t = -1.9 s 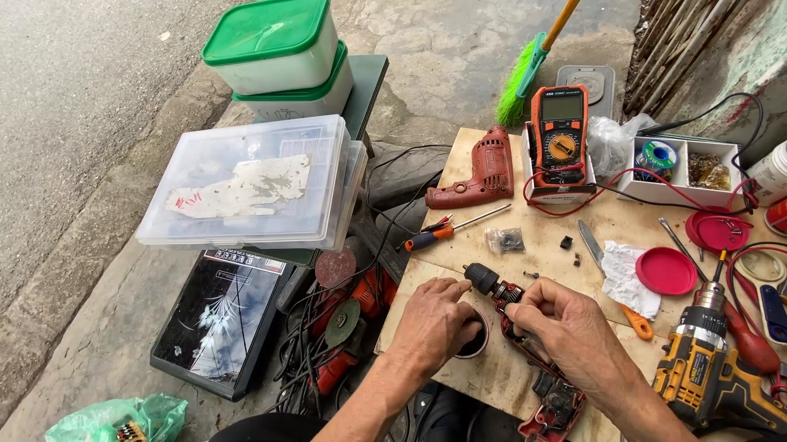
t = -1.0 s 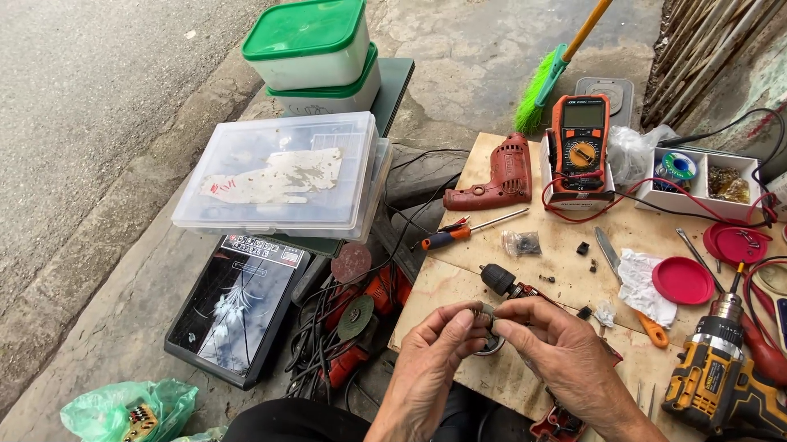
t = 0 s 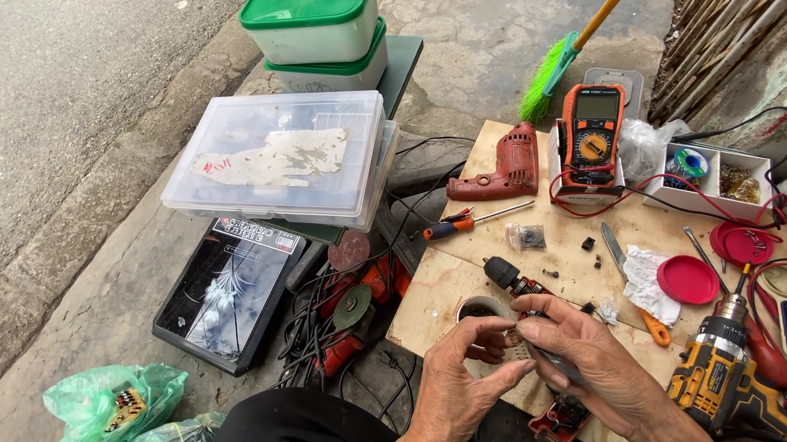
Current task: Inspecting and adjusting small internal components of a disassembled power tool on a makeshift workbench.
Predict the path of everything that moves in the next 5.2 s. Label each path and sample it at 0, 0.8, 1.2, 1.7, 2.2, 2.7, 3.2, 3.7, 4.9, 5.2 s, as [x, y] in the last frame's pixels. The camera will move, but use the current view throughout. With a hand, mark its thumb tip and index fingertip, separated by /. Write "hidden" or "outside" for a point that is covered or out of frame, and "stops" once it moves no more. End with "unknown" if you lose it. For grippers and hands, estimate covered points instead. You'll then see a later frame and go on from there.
carbon brush with coil spring: [515, 334] [515, 394] [514, 397] [514, 389] [515, 386] [516, 388] [516, 385] [513, 385] hidden hidden
slim dark metal hand tool: [559, 365] [565, 426] [564, 425] [565, 422] [562, 421] [562, 419] [560, 416] [561, 421] [523, 370] [518, 366]
left hand: [529, 370]/[515, 328] [526, 404]/[520, 385] [522, 408]/[512, 395] [526, 402]/[509, 378] [520, 397]/[509, 381] [531, 410]/[503, 367] [519, 399]/[507, 380] [515, 395]/[508, 384] [466, 330]/[461, 329] [460, 308]/[464, 307]
right hand: [531, 328]/[513, 308] [534, 394]/[525, 377] [536, 391]/[525, 385] [537, 381]/[523, 378] [534, 381]/[522, 378] [536, 379]/[523, 376] [536, 377]/[522, 376] [532, 383]/[520, 381] [514, 370]/[504, 343] [509, 367]/[494, 338]

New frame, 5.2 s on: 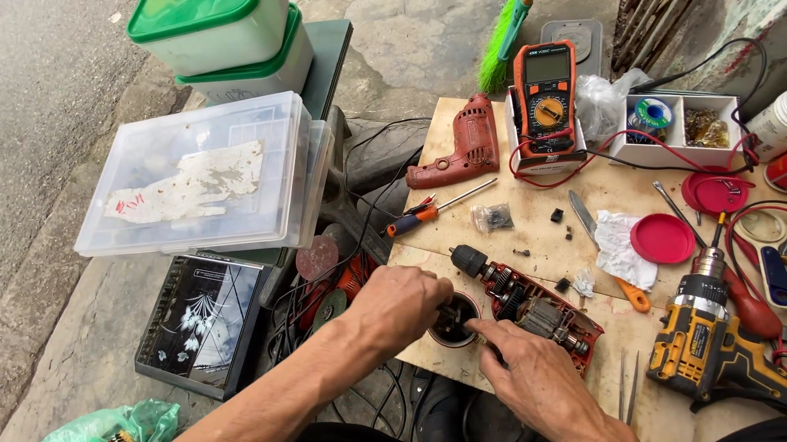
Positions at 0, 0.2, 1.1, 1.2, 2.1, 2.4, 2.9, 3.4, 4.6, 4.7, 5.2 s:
long carbon brush with spring: hidden [437, 306] [465, 314] [470, 313] [472, 320] [475, 306] [494, 292] [490, 294] hidden hidden hidden
slim dark metal hand tool: [497, 354] [497, 353] [531, 353] [531, 353] [530, 361] [541, 350] [558, 338] [559, 314] [495, 316] [491, 314] [508, 303]
left hand: [431, 302]/[436, 301] [425, 310]/[436, 301] [445, 336]/[454, 302] [446, 328]/[458, 299] [446, 317]/[457, 309] [426, 294]/[442, 281] [421, 327]/[427, 310] [452, 319]/[443, 319] [435, 329]/[438, 302] [435, 324]/[443, 299] [441, 323]/[428, 258]
right hand: [488, 356]/[472, 327] [485, 357]/[470, 328] [505, 315]/[489, 322] [505, 316]/[494, 335] [501, 321]/[490, 338] [514, 310]/[495, 314] [537, 299]/[527, 295] [524, 308]/[520, 298] [474, 318]/[472, 300] [470, 316]/[470, 295] [477, 299]/[473, 285]

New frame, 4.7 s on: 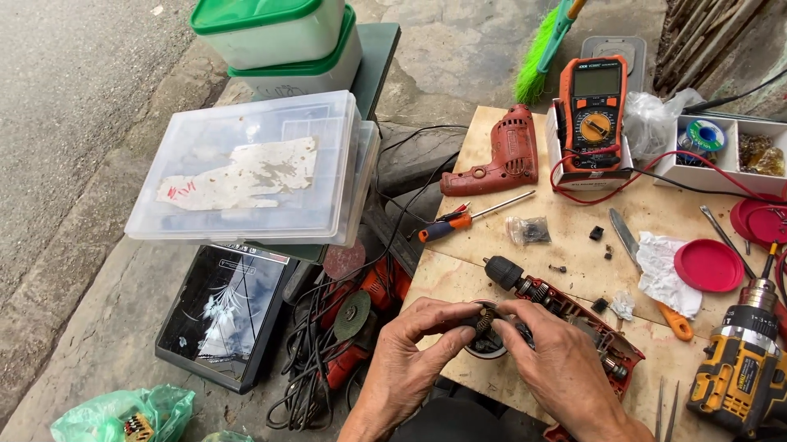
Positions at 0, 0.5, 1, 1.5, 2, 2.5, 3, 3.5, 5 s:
carbon brush with spring and brass cap: [481, 320] [484, 316] [488, 305] [500, 302] [503, 306] [491, 307] [497, 305] [503, 303] [534, 337]
slim dark metal hand tool: [523, 330] [544, 321] hidden hidden hidden [541, 339] [547, 335] [553, 331] [578, 340]
left hand: [470, 338]/[479, 312] [477, 336]/[470, 269] [463, 303]/[468, 279] [474, 306]/[491, 290] [488, 325]/[490, 292] [492, 327]/[489, 300] [458, 304]/[459, 293] [489, 297]/[497, 292] [472, 365]/[469, 345]
right hand: [501, 331]/[501, 309] [512, 315]/[507, 299] [522, 324]/[505, 293] [534, 317]/[519, 291] [536, 326]/[522, 300] [510, 340]/[503, 314] [539, 323]/[527, 307] [514, 326]/[511, 303] [550, 330]/[544, 339]

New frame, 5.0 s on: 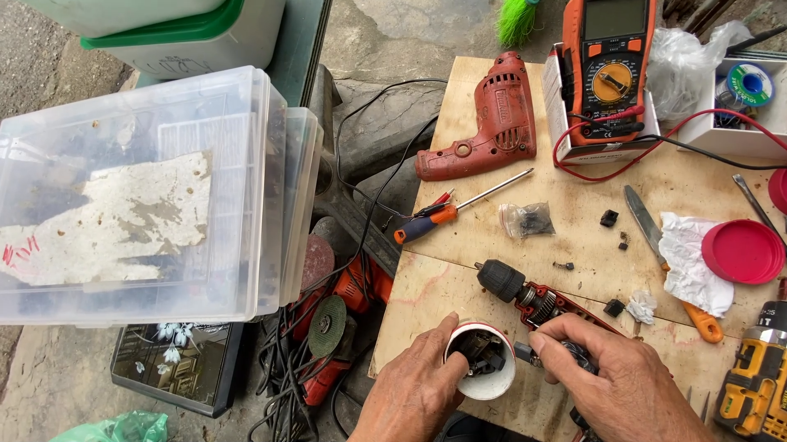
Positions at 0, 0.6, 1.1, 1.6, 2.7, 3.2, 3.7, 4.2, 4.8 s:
small round cup of spare parts: [480, 361] [477, 363] [476, 412] stops
clear plastic bag of carbon brushes: hidden hidden hidden hidden [735, 382] [680, 358] [639, 334] [639, 340] [634, 346]
left hand: [459, 389]/[454, 371] [506, 405]/[465, 348] [444, 381]/[432, 344] outside [688, 407]/[669, 342] [646, 380]/[642, 366] [618, 376]/[633, 354] [646, 396]/[637, 351] [623, 381]/[627, 363]
right hand: [546, 347]/[539, 354] [545, 340]/[537, 355] [521, 345]/[511, 360] [616, 307]/[542, 313] outside/[767, 336] outside [637, 372]/[625, 338] [652, 359]/[631, 326] [645, 370]/[636, 325]

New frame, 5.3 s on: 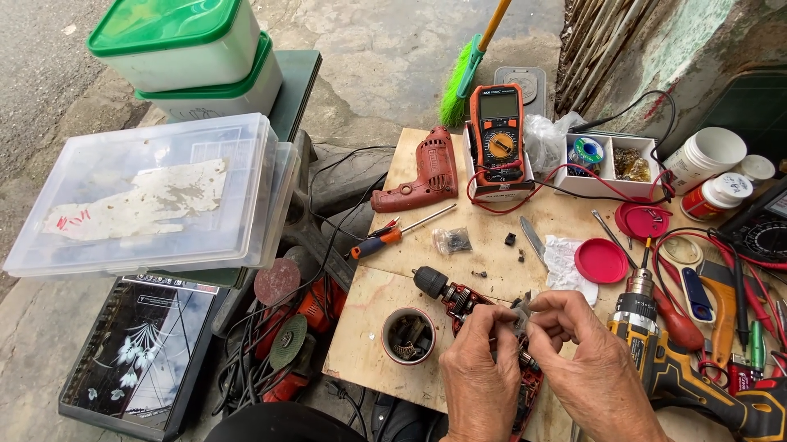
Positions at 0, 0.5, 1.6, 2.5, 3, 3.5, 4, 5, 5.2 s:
clear plastic bag of carbon brushes: [521, 319] [522, 310] [551, 314] [572, 302] [579, 328] [571, 337] [578, 347] [591, 368] [591, 368]
small carbon brush with copper spring: hidden hidden hidden [524, 315] [526, 315] [520, 351] [537, 332] [627, 257] [619, 251]
small black brush holder: [509, 238] [509, 238] [509, 238] [509, 238] [509, 238] [509, 238] [509, 238] [492, 236] [493, 235]
left hand: [505, 336]/[507, 319] [496, 318]/[506, 310] [511, 324]/[530, 308] [499, 315]/[520, 296] [512, 319]/[518, 301] [506, 317]/[522, 313] [527, 342]/[529, 326] [501, 232]/[503, 236] [505, 243]/[501, 235]
right hand: [533, 341]/[534, 313] [571, 293]/[533, 300] [578, 317]/[571, 302] [610, 299]/[597, 290] [607, 319]/[600, 312] [599, 330]/[588, 318] [587, 318]/[577, 308] [643, 247]/[626, 233] [633, 243]/[617, 225]

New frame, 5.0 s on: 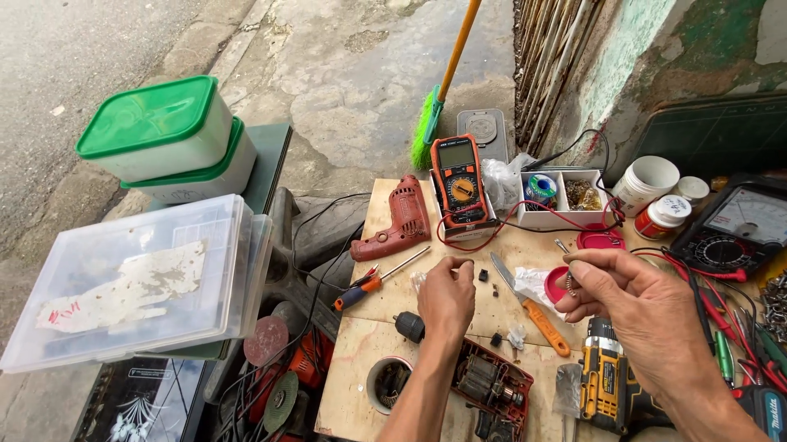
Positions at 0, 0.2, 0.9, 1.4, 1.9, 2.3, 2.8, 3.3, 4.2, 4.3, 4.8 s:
small carbon brush with copper spring: [571, 282] [563, 278] [564, 258] [523, 323] [503, 313] [512, 315] [509, 318] [505, 309] [511, 311] [511, 311] [517, 318]
small black brush holder: [456, 270] [457, 269] [460, 264] [475, 305] [487, 316] [497, 320] [496, 320] [497, 317] [504, 316] [503, 316] [511, 323]
left hand: [465, 265]/[468, 267] [473, 273]/[470, 265] [466, 267]/[462, 260] [458, 313]/[472, 308] [470, 319]/[480, 307] [480, 321]/[487, 315] [482, 320]/[486, 312] [476, 317]/[491, 318] [493, 328]/[493, 309] [496, 330]/[495, 308] [511, 342]/[506, 316]
right hand: [581, 272]/[568, 260] [572, 269]/[559, 253] [574, 271]/[564, 251] [532, 315]/[521, 302] [522, 328]/[503, 315] [520, 332]/[514, 277] [515, 335]/[507, 285] [519, 327]/[510, 303] [525, 318]/[514, 304] [529, 314]/[514, 306] [539, 319]/[521, 314]

